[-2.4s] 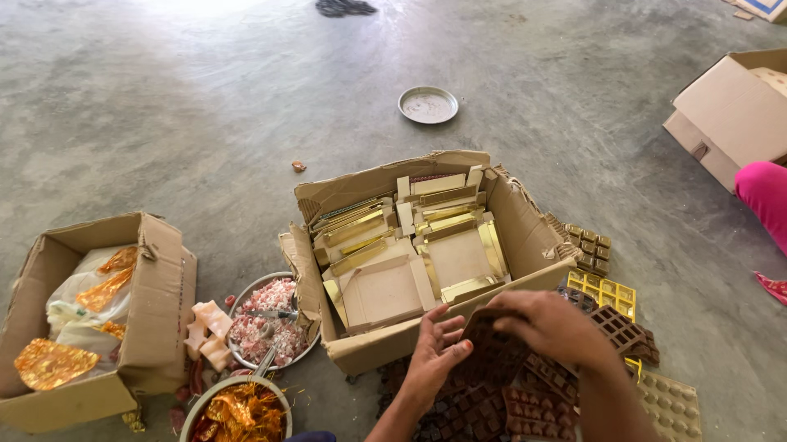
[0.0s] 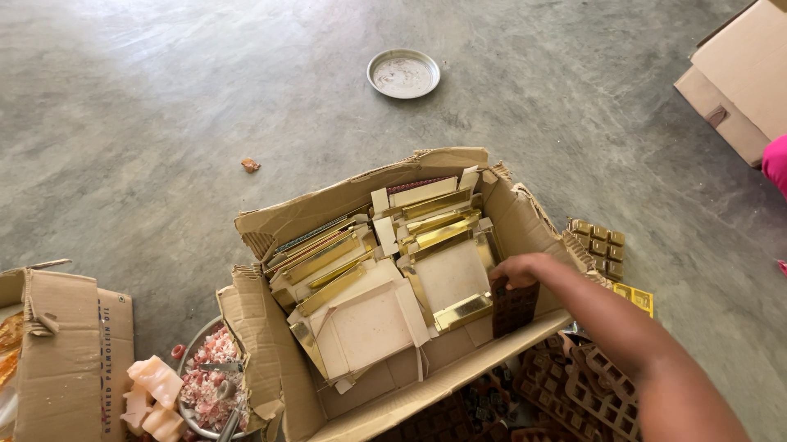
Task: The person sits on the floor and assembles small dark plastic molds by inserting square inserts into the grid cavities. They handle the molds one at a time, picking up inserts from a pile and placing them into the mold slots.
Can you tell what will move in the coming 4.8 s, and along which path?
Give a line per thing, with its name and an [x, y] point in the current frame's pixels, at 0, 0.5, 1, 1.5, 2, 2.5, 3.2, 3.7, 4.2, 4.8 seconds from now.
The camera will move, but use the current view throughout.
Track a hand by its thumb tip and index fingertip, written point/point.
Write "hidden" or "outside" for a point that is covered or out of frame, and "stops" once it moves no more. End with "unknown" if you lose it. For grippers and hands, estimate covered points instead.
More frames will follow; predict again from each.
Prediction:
dark brown grid mold: [514, 303] [492, 288] [483, 274] [498, 257] stops
brown flexible mold with square cavities: hidden hidden [425, 405] [425, 405] [425, 405] outside outside outside outside outside
left hand: outside/[413, 428] outside/[412, 421] outside/[407, 421] outside/[394, 426] outside outside outside outside outside outside
right hand: [510, 290]/[492, 286] [490, 249]/[465, 243] [470, 261]/[456, 247] [504, 356]/[520, 336] [452, 401]/[466, 361] [443, 415]/[437, 391] outside/[429, 440] [421, 440]/[420, 405] outside/[426, 433] outside/[426, 439]

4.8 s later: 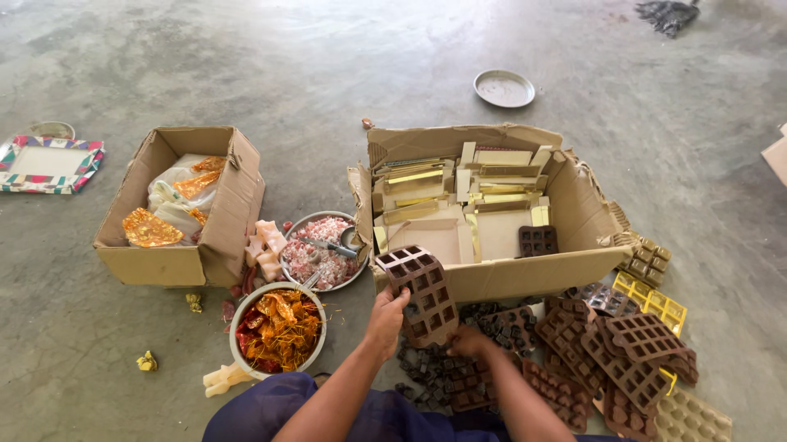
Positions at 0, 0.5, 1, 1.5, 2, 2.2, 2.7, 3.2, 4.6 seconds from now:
brown flexible mold with square cavities: [421, 295] [457, 298] [469, 322] [458, 324] [430, 304] [429, 309] [441, 314] [452, 303] [448, 319]
left hand: [408, 288]/[418, 280] [449, 298]/[456, 290] [465, 323]/[466, 312] [455, 305]/[457, 304] [424, 289]/[424, 284] [424, 291]/[426, 289] [429, 294]/[435, 288] [428, 282]/[448, 286] [444, 293]/[451, 300]
right hand: [445, 353]/[445, 337] [477, 311]/[475, 290] [463, 321]/[463, 298] [450, 329]/[456, 290] [453, 336]/[455, 326] [444, 375]/[436, 356] [449, 370]/[448, 368] [491, 297]/[498, 288] [442, 316]/[449, 286]

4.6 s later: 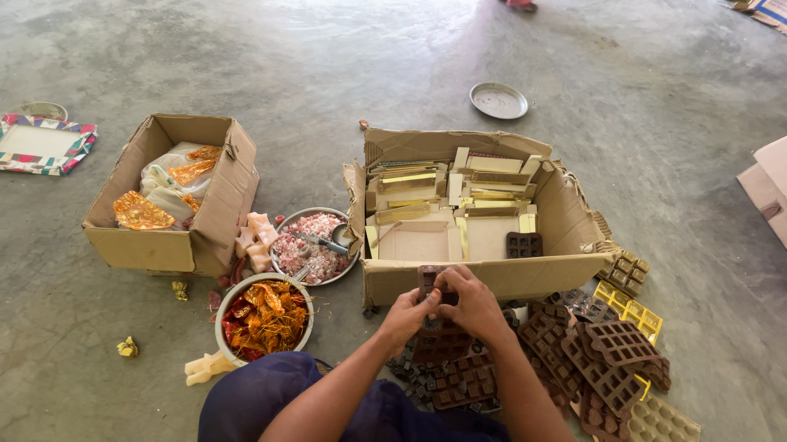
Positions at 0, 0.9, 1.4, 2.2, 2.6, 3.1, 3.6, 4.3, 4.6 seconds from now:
brown flexible mold with square cavities: [439, 316] [437, 322] [428, 314] [415, 313] [412, 311] [423, 307] [429, 331] [415, 318] [412, 320]
left hand: [436, 291]/[442, 299] [425, 286]/[427, 273] [399, 282]/[419, 284] [394, 283]/[407, 286] [392, 285]/[405, 290] [408, 282]/[423, 283] [422, 290]/[437, 296] [410, 293]/[414, 284] [401, 293]/[403, 285]
right hand: [432, 313]/[441, 285] [433, 346]/[432, 336] [418, 354]/[419, 337] [440, 362]/[440, 343] [425, 362]/[424, 352] [462, 295]/[459, 290] [434, 302]/[429, 293] [455, 300]/[463, 299] [437, 354]/[441, 333]

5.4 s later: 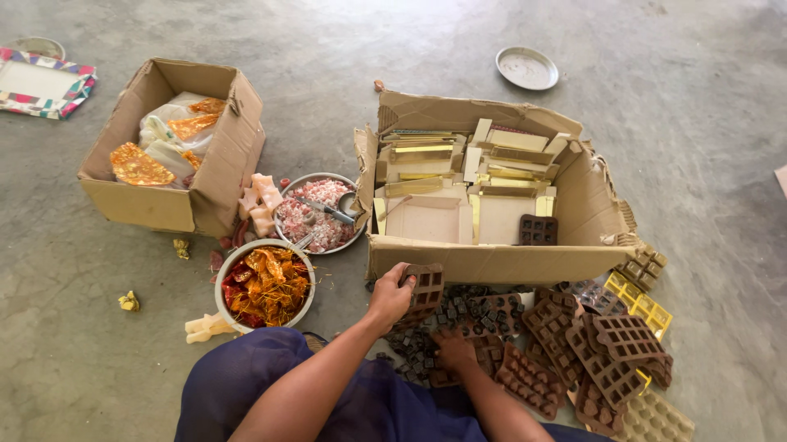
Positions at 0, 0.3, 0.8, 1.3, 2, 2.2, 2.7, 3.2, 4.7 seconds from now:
brown flexible mold with square cavities: [419, 295] [418, 305] [432, 308] [438, 302] [435, 308] [435, 315] [440, 317] [442, 318] [417, 301]
left hand: [414, 275]/[418, 269] [414, 280]/[417, 274] [419, 275]/[429, 280] [426, 271]/[435, 280] [420, 268]/[433, 274] [420, 268]/[432, 272] [439, 288]/[439, 279] [445, 297]/[444, 279] [420, 281]/[414, 266]
right hand: [438, 353]/[432, 331] [434, 360]/[432, 339] [444, 361]/[450, 364] [473, 323]/[469, 313] [452, 287]/[454, 271] [445, 294]/[443, 277] [451, 290]/[444, 274] [448, 288]/[445, 285] [465, 288]/[467, 280]

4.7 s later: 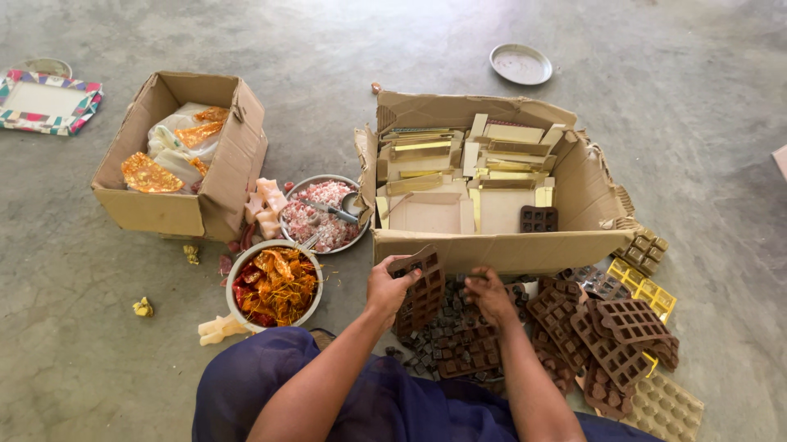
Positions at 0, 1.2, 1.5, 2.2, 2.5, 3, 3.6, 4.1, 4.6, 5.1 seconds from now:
brown flexible mold with square cavities: [419, 291] [430, 287] [431, 298] [429, 293] [427, 284] [420, 288] [431, 276] [441, 275] [427, 278] [425, 279]
small dark square insert: hidden hidden hidden hidden [462, 268] [426, 262] [440, 257] [454, 249] [435, 241] [430, 241]
left hand: [421, 271]/[415, 258] [430, 275]/[432, 263] [437, 281]/[429, 262] [432, 275]/[427, 260] [427, 266]/[422, 254] [416, 258]/[412, 251] [432, 281]/[419, 245] [432, 266]/[424, 248] [426, 268]/[427, 261] [423, 268]/[423, 264]
right hand: [467, 279]/[469, 271] [450, 261]/[452, 235] [439, 261]/[437, 244] [457, 321]/[461, 312] [465, 277]/[462, 261] [426, 295]/[424, 274] [441, 279]/[450, 233] [448, 267]/[455, 228] [467, 245]/[464, 237] [443, 326]/[442, 313]

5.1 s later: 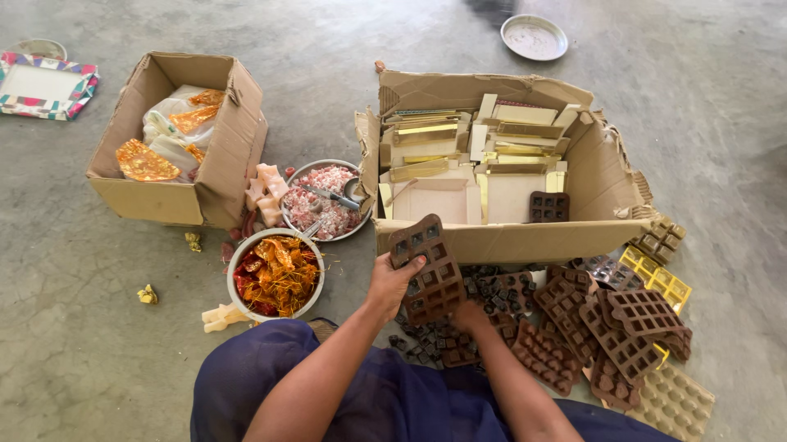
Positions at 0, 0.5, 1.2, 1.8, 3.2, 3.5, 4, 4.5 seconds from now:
left hand: [424, 259]/[425, 255] [411, 251]/[417, 253] [419, 253]/[424, 258] [417, 241]/[430, 248] [420, 243]/[434, 251] [417, 249]/[430, 256] [403, 242]/[416, 251] [406, 241]/[419, 248]
right hand: [446, 315]/[445, 302] [449, 323]/[447, 321] [455, 325]/[452, 301] [471, 275]/[466, 267] [458, 244]/[449, 234] [442, 243]/[445, 231] [463, 304]/[463, 290] [457, 307]/[459, 293]

